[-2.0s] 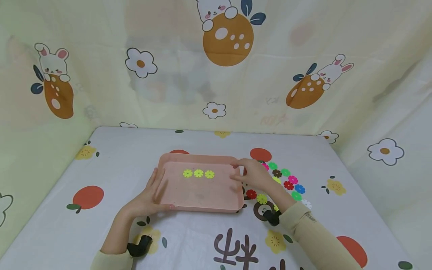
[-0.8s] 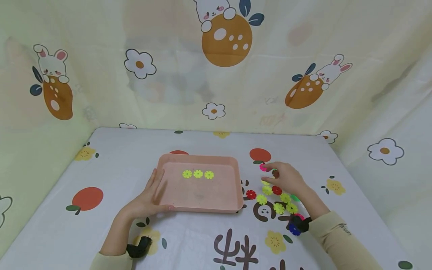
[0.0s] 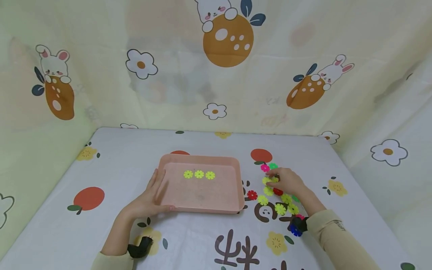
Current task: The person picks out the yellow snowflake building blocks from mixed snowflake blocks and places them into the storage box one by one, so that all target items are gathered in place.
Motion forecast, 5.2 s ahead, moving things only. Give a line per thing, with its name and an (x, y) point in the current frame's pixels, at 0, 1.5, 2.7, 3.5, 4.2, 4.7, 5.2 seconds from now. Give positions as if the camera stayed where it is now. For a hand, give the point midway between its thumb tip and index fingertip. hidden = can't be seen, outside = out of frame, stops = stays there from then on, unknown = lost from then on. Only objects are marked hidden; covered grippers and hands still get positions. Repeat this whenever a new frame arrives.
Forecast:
yellow snowflake block: (266, 181) (266, 180) (262, 177) (244, 171) (229, 172) (225, 173) (221, 174)
right hand: (271, 179) (271, 181) (267, 178) (249, 172) (235, 172) (230, 174) (226, 174)

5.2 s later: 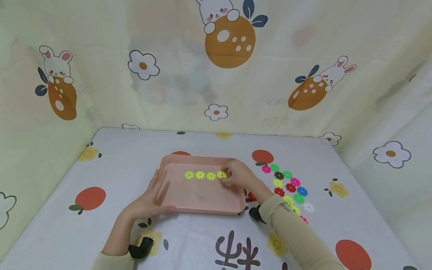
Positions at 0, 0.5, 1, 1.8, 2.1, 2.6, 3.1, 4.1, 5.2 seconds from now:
right hand: (228, 175) (228, 176) (228, 177) (231, 174) (240, 171) (256, 174) (268, 184) (273, 193) (273, 195)

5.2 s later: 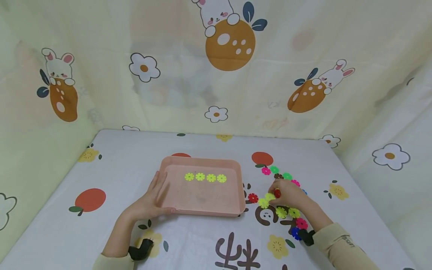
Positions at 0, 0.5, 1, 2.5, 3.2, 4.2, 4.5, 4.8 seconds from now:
yellow snowflake block: (270, 197) (270, 196) (266, 191) (221, 185) (202, 185) (190, 187) stops
right hand: (273, 197) (274, 196) (271, 192) (227, 185) (208, 184) (198, 186) stops

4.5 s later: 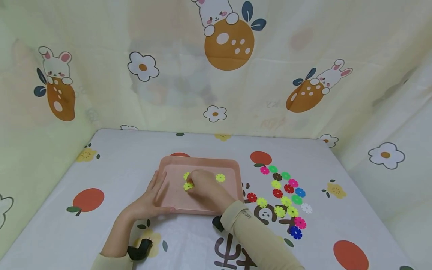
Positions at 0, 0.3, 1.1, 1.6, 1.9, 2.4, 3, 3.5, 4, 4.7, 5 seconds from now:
right hand: (197, 186) (196, 186) (196, 187) (203, 186) (210, 185) (222, 183) (246, 184) (260, 189) (264, 192) (267, 202) (267, 201)

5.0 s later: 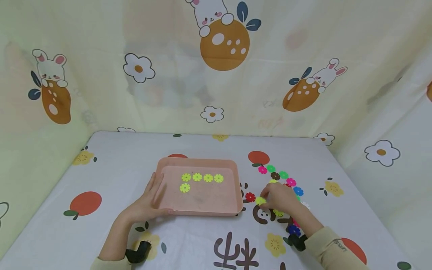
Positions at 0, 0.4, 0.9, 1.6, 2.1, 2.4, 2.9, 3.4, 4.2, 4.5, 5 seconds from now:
yellow snowflake block: (261, 201) (260, 199) (260, 197) (248, 193) (231, 190) (219, 191) (204, 190) (200, 188) (197, 187) stops
right hand: (265, 201) (265, 199) (263, 198) (253, 192) (236, 191) (226, 190) (212, 190) (206, 188) stops

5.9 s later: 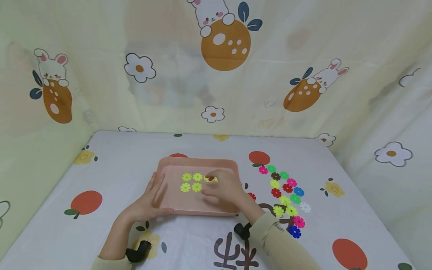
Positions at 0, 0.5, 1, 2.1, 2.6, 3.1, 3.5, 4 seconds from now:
right hand: (211, 183) (220, 180) (237, 180) (275, 178) (278, 181) stops

